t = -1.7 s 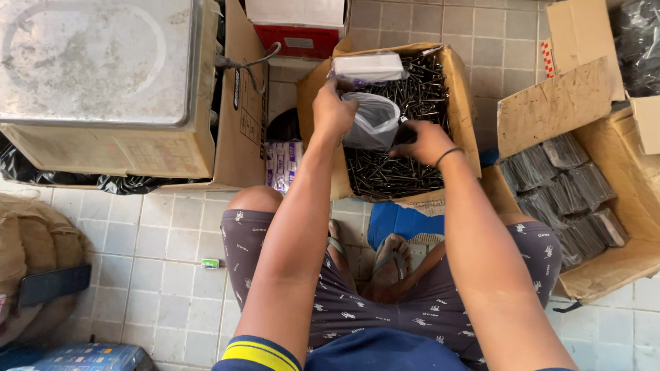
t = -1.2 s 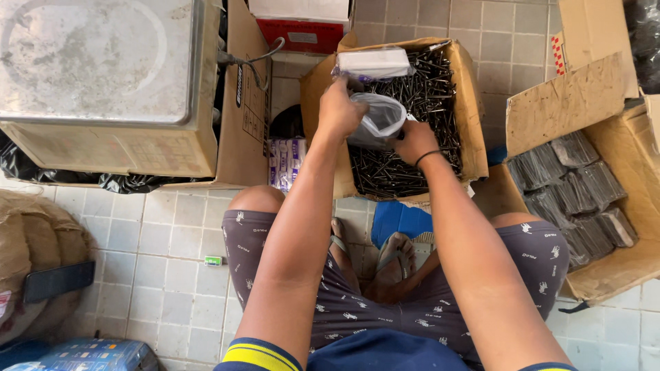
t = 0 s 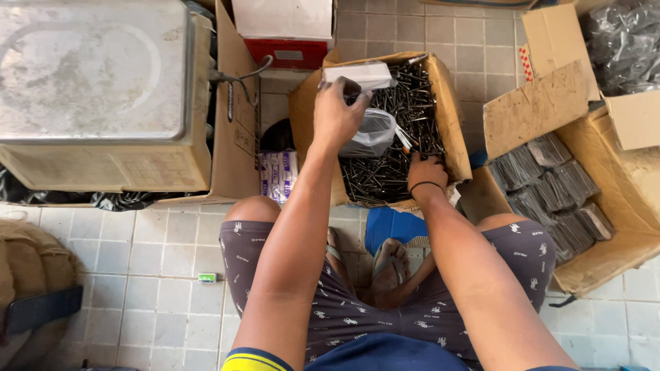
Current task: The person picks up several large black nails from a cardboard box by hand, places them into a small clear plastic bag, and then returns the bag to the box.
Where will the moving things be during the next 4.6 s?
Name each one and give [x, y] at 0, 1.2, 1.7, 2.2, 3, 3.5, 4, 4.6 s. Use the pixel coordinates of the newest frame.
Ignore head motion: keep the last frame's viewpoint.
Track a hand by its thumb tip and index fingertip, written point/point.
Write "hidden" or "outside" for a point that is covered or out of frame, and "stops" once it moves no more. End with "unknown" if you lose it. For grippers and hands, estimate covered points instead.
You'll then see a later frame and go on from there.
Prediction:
bunch of large black nails: hidden hidden [411, 152] [407, 133] [411, 125] [415, 114] [416, 104] [420, 102]
left hand: [370, 92]/[357, 92] [359, 88]/[352, 88] [364, 85]/[356, 83] [389, 112]/[377, 96] [400, 102]/[393, 89] [405, 115]/[412, 109] [403, 100]/[404, 85] [399, 98]/[407, 83]
right hand: [416, 169]/[418, 153] [418, 163]/[417, 166] [423, 168]/[426, 166] [409, 140]/[418, 133] [417, 99]/[414, 104] [416, 98]/[416, 101] [414, 94]/[413, 97] [399, 111]/[418, 95]

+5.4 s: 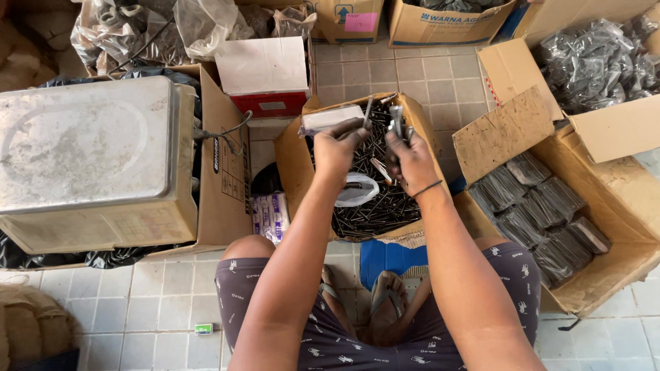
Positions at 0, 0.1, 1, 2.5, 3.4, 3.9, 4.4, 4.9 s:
bunch of large black nails: [396, 129] [397, 129] [381, 133] [364, 156] [340, 155] [356, 137] [371, 127] [380, 128]
left hand: [368, 129]/[362, 118] [379, 139]/[377, 126] [342, 125]/[368, 122] [335, 111]/[350, 121] [304, 103]/[321, 104] [351, 115]/[354, 126] [355, 123]/[363, 150] [372, 131]/[370, 138]
right hand: [390, 131]/[392, 140] [396, 125]/[394, 136] [367, 134]/[368, 138] [353, 148]/[354, 142] [343, 147]/[342, 148] [371, 127]/[371, 130] [384, 118]/[389, 121] [385, 121]/[385, 134]

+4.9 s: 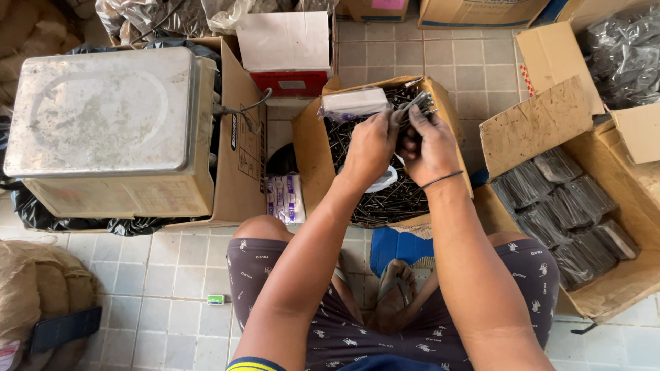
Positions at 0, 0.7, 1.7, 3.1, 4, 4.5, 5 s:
small clear plastic bag: [383, 180] [364, 176] [361, 167] [363, 157] [371, 145] [378, 157] [378, 163]
bunch of large black nails: [406, 111] [384, 149] [366, 150] hidden hidden hidden hidden
left hand: [398, 114]/[395, 122] [359, 182]/[335, 176] [356, 149]/[351, 148] [351, 141]/[352, 142] [353, 129]/[349, 131] [365, 139]/[364, 138] [377, 145]/[374, 152]
right hand: [413, 104]/[411, 118] [377, 142]/[382, 151] [365, 156]/[371, 145] [386, 147]/[387, 146] [399, 145]/[397, 142] [389, 147]/[405, 137] [388, 152]/[387, 141]

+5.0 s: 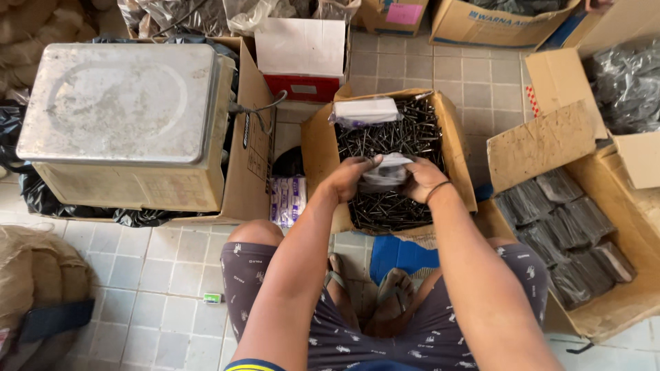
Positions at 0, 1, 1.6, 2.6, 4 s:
left hand: [386, 155]/[381, 162] [366, 157]/[365, 160] [369, 167]/[364, 160] [373, 159]/[353, 139] [428, 188]/[427, 181]
right hand: [395, 163]/[395, 152] [370, 170]/[381, 165] [389, 174]/[389, 161] [420, 180]/[436, 173] [440, 191]/[453, 184]

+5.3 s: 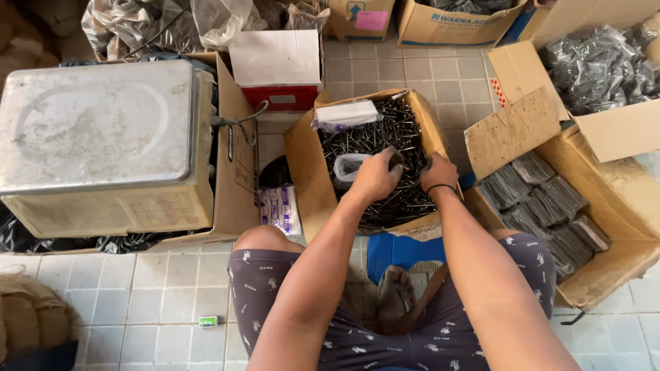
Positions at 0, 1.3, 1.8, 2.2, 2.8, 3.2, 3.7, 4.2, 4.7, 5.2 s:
bunch of large black nails: [396, 163] [393, 163] [399, 161] [384, 150] [375, 154] [361, 145] [340, 157] [344, 162] [339, 154] [373, 169]
left hand: [400, 167]/[402, 159] [387, 172]/[389, 157] [413, 164]/[395, 182] [400, 144]/[397, 156] [385, 148]/[389, 151] [374, 140]/[371, 148] [336, 141]/[342, 146] [350, 155]/[351, 151] [340, 149]/[348, 152] [376, 140]/[388, 170]
right hand: [427, 167]/[429, 165] [390, 161]/[393, 158] [406, 129]/[409, 142] [404, 122]/[380, 123] [370, 201]/[371, 129] [371, 196]/[373, 121] [353, 224]/[345, 204] [354, 212]/[349, 212] [366, 190]/[362, 186] [375, 176]/[372, 165]

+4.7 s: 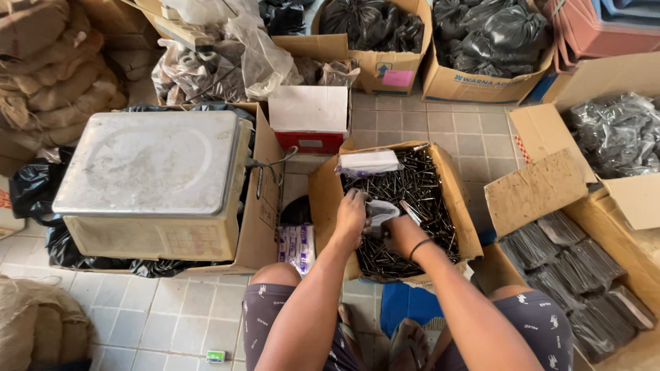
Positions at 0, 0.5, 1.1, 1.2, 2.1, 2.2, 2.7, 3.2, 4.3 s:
bunch of large black nails: [362, 201] [394, 218] [392, 212] [389, 210] [371, 201] [375, 200] [384, 199] [393, 201] [396, 187]
left hand: [363, 196]/[371, 199] [399, 192]/[409, 220] [382, 184]/[396, 210] [381, 181]/[393, 205] [357, 182]/[369, 187] [363, 179]/[365, 178] [383, 189]/[380, 194] [388, 191]/[385, 205] [379, 180]/[386, 209]
right hand: [386, 236]/[383, 232] [396, 225]/[393, 214] [393, 203]/[385, 200] [388, 203]/[380, 197] [370, 198]/[364, 207] [374, 197]/[369, 206] [390, 196]/[392, 199] [397, 191]/[393, 196] [390, 188]/[386, 188]

